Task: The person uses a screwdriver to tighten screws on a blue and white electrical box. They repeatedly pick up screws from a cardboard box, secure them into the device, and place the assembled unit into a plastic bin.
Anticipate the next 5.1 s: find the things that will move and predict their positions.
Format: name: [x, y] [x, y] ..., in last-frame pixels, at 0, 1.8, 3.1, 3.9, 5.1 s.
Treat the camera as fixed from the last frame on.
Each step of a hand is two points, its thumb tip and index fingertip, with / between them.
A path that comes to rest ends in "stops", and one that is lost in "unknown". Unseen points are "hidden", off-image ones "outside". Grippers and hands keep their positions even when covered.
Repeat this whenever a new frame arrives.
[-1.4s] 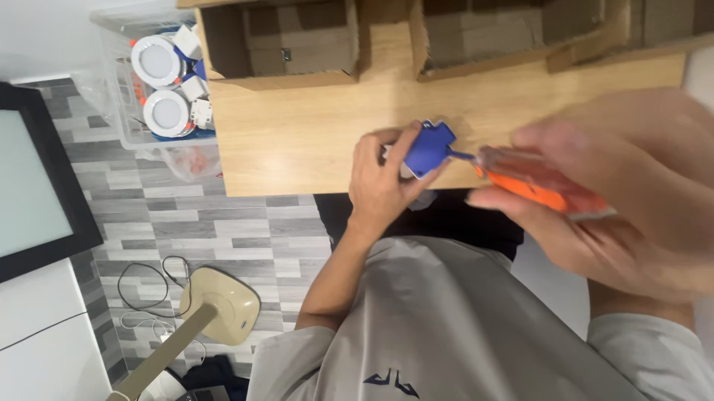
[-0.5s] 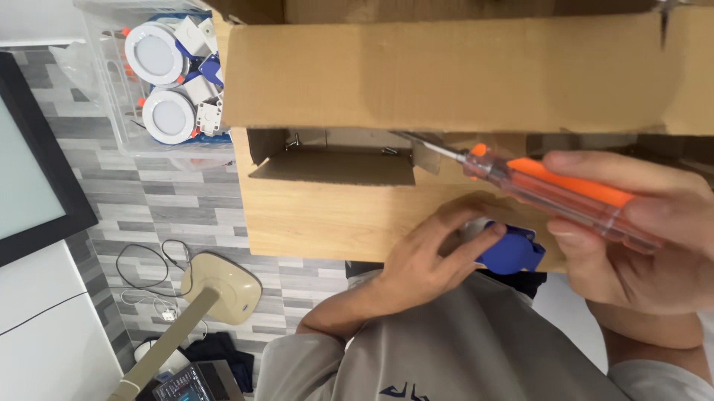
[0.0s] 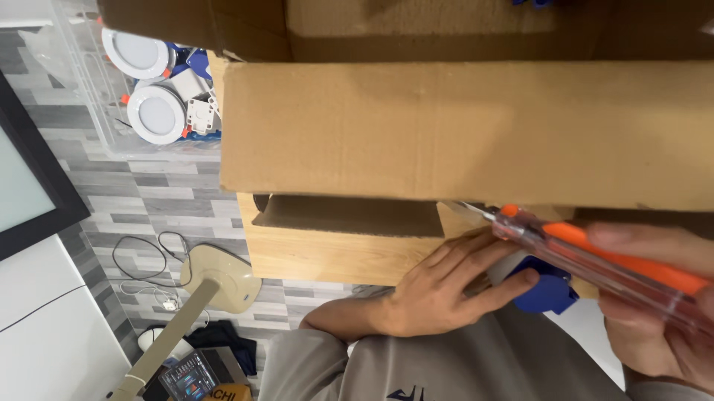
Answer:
orange-handled screwdriver: [569, 251] [691, 376] outside outside outside
blue and white electrical box: [540, 285] [538, 305] stops
small metal screw: hidden [444, 330] [476, 336] [477, 327] outside
left hand: [495, 271]/[538, 276] [445, 336]/[436, 306] [474, 343]/[473, 350] [475, 333]/[477, 332] outside
right hand: [624, 302]/[594, 240] outside outside outside outside

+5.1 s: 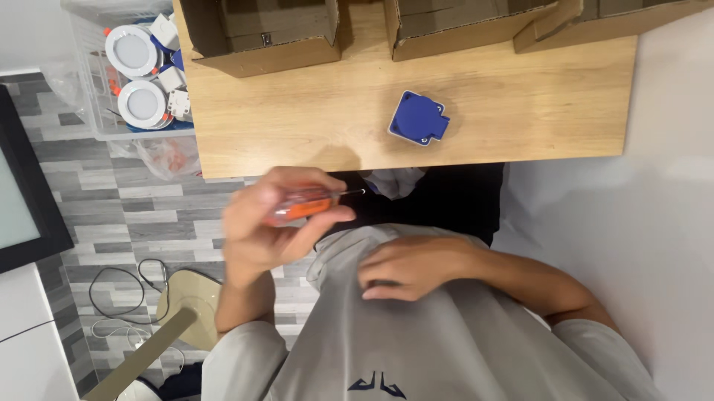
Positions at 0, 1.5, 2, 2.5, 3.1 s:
orange-handled screwdriver: [312, 204] [390, 110] [407, 109] [417, 109] [404, 74]
small metal screw: [364, 192] hidden hidden [403, 157] [401, 130]
left hand: [351, 222]/[286, 190] [412, 119]/[431, 68] unknown
right hand: [369, 297]/[372, 297] [402, 155]/[425, 95] [404, 146]/[422, 93] [408, 145]/[426, 90] [408, 150]/[428, 94]

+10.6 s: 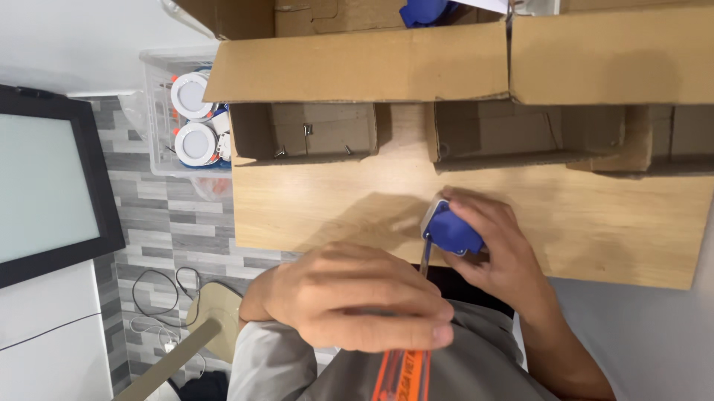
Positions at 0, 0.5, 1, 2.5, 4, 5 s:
orange-handled screwdriver: [408, 356] [313, 269] [190, 213] [239, 289] [325, 315] [307, 307]
blue and white electrical box: [453, 228] [451, 235] [463, 260] [454, 229] stops
small metal screw: [427, 235] [428, 243] [440, 269] [427, 234] stops
small metal screw: hidden hidden hidden [411, 253] [452, 325] [443, 307]
left hand: [409, 334]/[448, 335] [254, 295]/[260, 275] [209, 232]/[121, 223] [229, 296]/[103, 335] [317, 322]/[218, 324] [292, 323]/[201, 336]
right hand: [438, 250]/[455, 209] [445, 252]/[452, 217] [465, 278]/[470, 248] [438, 265]/[472, 218] [457, 314]/[460, 310] [435, 309]/[439, 298]

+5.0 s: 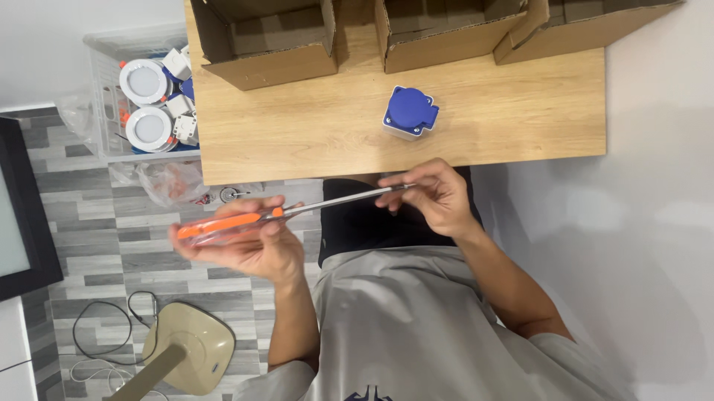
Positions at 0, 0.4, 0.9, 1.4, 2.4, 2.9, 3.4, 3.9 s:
orange-handled screwdriver: [284, 213] [193, 227] [210, 190] [324, 120] [368, 92] [334, 83] [364, 97] [373, 97]
blue and white electrical box: [409, 111] [409, 111] [396, 126] stops
small metal screw: [387, 120] [387, 120] [406, 144] stops
small metal screw: [415, 185] [320, 139] [357, 149] [398, 153] [399, 150] [391, 143] [394, 150] [400, 155]
left hand: [271, 226]/[172, 248] [205, 238]/[63, 317] [252, 185]/[26, 252] [364, 139]/[259, 85] [375, 116]/[351, 29] [365, 31]/[283, 54] [351, 108]/[354, 65] [348, 62]/[333, 81]
right hand: [409, 199]/[411, 183] [395, 140]/[434, 93] [399, 155]/[381, 111] [400, 158]/[392, 102] stops

